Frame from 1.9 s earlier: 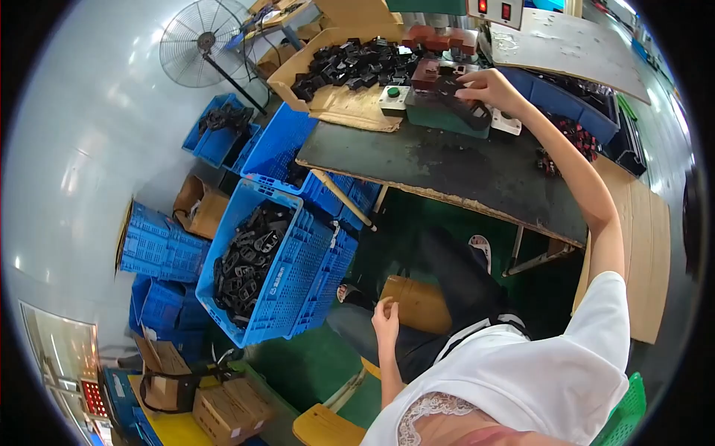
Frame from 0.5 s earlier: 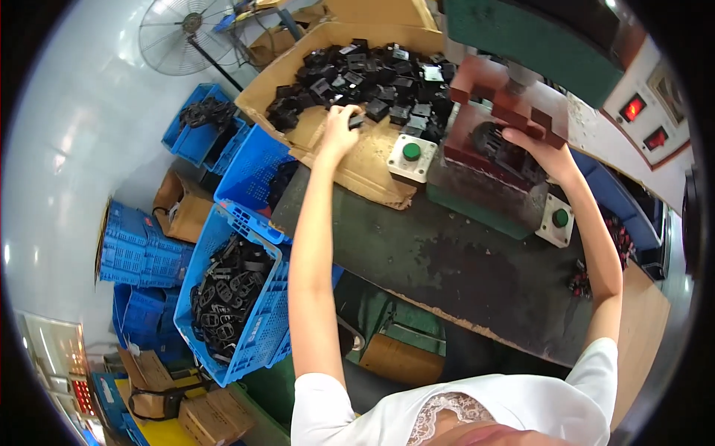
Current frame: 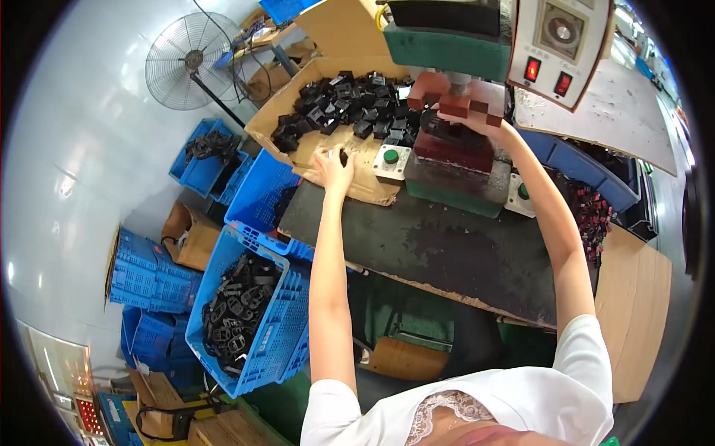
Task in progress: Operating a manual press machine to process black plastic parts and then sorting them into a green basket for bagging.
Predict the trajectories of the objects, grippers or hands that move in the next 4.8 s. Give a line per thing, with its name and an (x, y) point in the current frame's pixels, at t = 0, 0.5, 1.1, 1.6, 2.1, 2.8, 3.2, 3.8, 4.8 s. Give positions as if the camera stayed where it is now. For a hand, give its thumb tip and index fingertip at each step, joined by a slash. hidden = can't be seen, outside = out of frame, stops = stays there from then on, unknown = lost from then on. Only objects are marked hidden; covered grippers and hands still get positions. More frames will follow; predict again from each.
black oval power strip faceplate: (450, 128) (466, 128) (458, 125) stops
small black socket insert: (343, 157) (337, 156) (358, 153) (425, 126) (453, 122) (444, 125) (444, 124) (454, 126) (454, 126)
small red rocker switch: hidden hidden hidden hidden (550, 198) (490, 123) (476, 127) stops
left hand: (354, 156)/(339, 146) (348, 158)/(328, 149) (368, 156)/(360, 128) (427, 137)/(417, 109) (453, 129)/(452, 107) (452, 128)/(452, 114) (456, 133)/(457, 117) (388, 162)/(389, 154) (392, 155)/(388, 151)
right hand: (443, 115)/(445, 111) (481, 115)/(483, 109) (565, 210)/(562, 206) (549, 227)/(554, 221) (547, 208)/(553, 199) (491, 129)/(489, 117) (478, 131)/(477, 120) (478, 131)/(480, 122) (530, 199)/(535, 195)

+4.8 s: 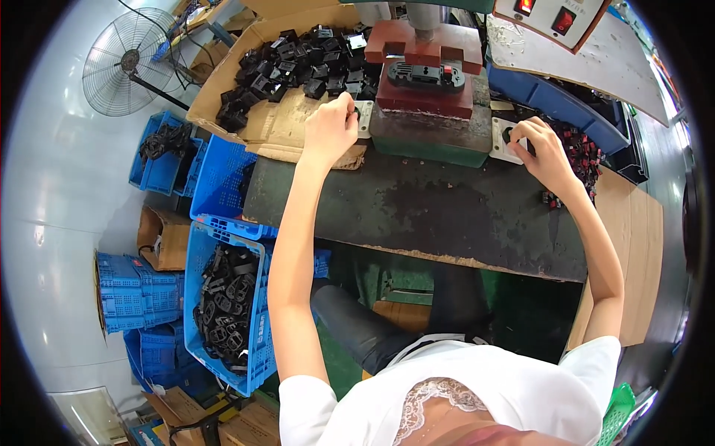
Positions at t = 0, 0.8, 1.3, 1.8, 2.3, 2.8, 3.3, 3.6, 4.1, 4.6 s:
black oval power strip faceplate: (426, 76) (425, 76) (420, 111) (325, 231) (242, 256) (210, 198) hidden hidden hidden hidden
small black socket insert: (425, 75) (427, 74) (427, 121) (296, 282) (222, 289) hidden hidden hidden hidden hidden
small red rocker switch: (448, 72) (445, 75) (450, 108) (351, 217) (249, 247) hidden hidden hidden hidden hidden
green plastic basket: (618, 413) (618, 413) (618, 413) (618, 413) (618, 413) (618, 413) (618, 413) (618, 413) (593, 431) (488, 428)
left hand: (353, 114)/(347, 110) (424, 97)/(408, 63) (412, 127)/(397, 99) (329, 269)/(283, 236) (254, 271)/(209, 264) (208, 204)/(182, 211) (357, 292)/(359, 288) (425, 310)/(431, 309) (410, 297)/(416, 297) (392, 300)/(404, 295)
right hand: (517, 145)/(521, 141) (511, 144)/(515, 124) (510, 136)/(514, 114) (499, 145)/(512, 108) (554, 170)/(553, 148) (412, 324)/(405, 324) (438, 284)/(434, 273) (610, 301)/(636, 288) (626, 380)/(634, 379) (574, 393)/(588, 369)

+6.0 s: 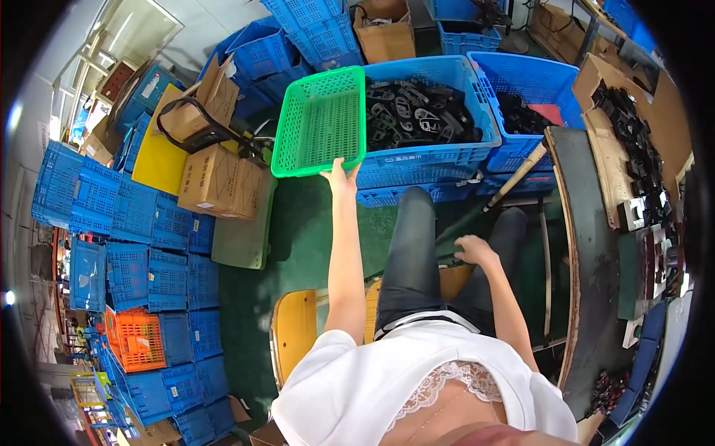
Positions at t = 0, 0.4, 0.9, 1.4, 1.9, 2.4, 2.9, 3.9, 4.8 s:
yellow wooden chair: (452, 283) (450, 286) (439, 297) (439, 306) (430, 267) (424, 238) stops
left hand: (342, 160)/(319, 162) (331, 168)/(327, 172) (443, 291)/(437, 280) (444, 306)/(443, 301) (432, 267)/(433, 264) (425, 240)/(427, 237) (418, 224)/(413, 240) (415, 232)/(413, 245) (415, 231)/(413, 245)
right hand: (451, 249)/(452, 238) (441, 268)/(445, 261) (438, 269)/(445, 275) (433, 281)/(440, 292) (416, 246)/(424, 254) (411, 220)/(418, 225) (429, 139)/(425, 110) (432, 159)/(412, 124) (428, 151)/(411, 118)

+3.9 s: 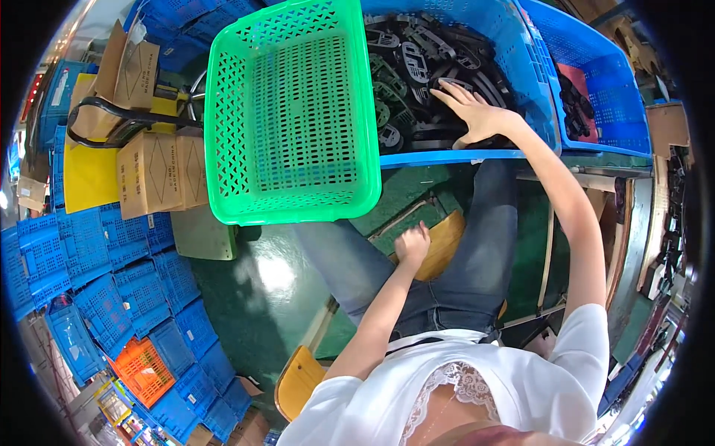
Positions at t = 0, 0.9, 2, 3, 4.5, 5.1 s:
bunch of black plastic faceplates: (456, 109) (450, 111) (457, 43) (296, 128) stops
bunch of black plastic faceplates: hidden hidden hidden hidden (445, 72) (428, 80)
right hand: (460, 148)/(433, 90) (450, 128)/(429, 77) (459, 48)/(466, 37) (416, 77)/(423, 39) (443, 70)/(444, 56) (427, 89)/(436, 78)

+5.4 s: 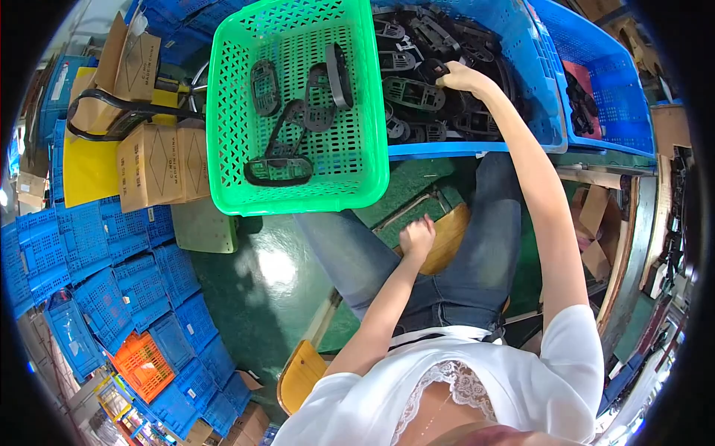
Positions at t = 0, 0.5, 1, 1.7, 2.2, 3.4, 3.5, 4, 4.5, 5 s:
bunch of black plastic faceplates: (433, 72) (434, 76) (434, 75) (448, 67) (420, 102) (491, 75) (495, 76) (503, 38) (316, 152) (322, 149)
right hand: (434, 83)/(437, 76) (442, 82)/(446, 80) (442, 82)/(446, 73) (444, 73)/(441, 61) (423, 102)/(417, 91) (497, 71)/(510, 64) (499, 70)/(510, 66) (486, 42)/(477, 29) (328, 152)/(301, 135) (427, 30)/(433, 12)

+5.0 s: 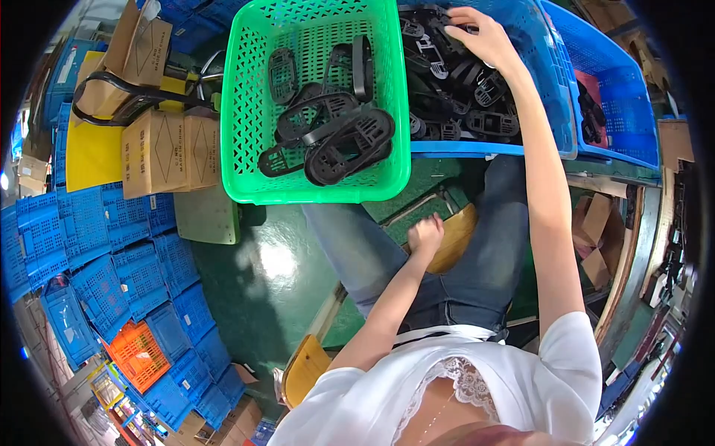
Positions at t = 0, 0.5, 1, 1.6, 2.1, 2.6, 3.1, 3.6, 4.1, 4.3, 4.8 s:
bunch of black plastic faceplates: (449, 36) (438, 37) (441, 40) (433, 28) (463, 7) (317, 60) (324, 57) stops
bunch of black plastic faceplates: hidden hidden hidden hidden hidden hidden hidden (414, 89) (414, 89) (411, 87) (422, 75)
right hand: (445, 32)/(451, 15) (424, 46)/(450, 22) (435, 53)/(449, 28) (427, 41)/(453, 29) outside (323, 60)/(312, 18) (412, 95)/(429, 56) (426, 101)/(413, 66) (427, 100)/(406, 66) (424, 100)/(405, 61) (431, 86)/(418, 56)

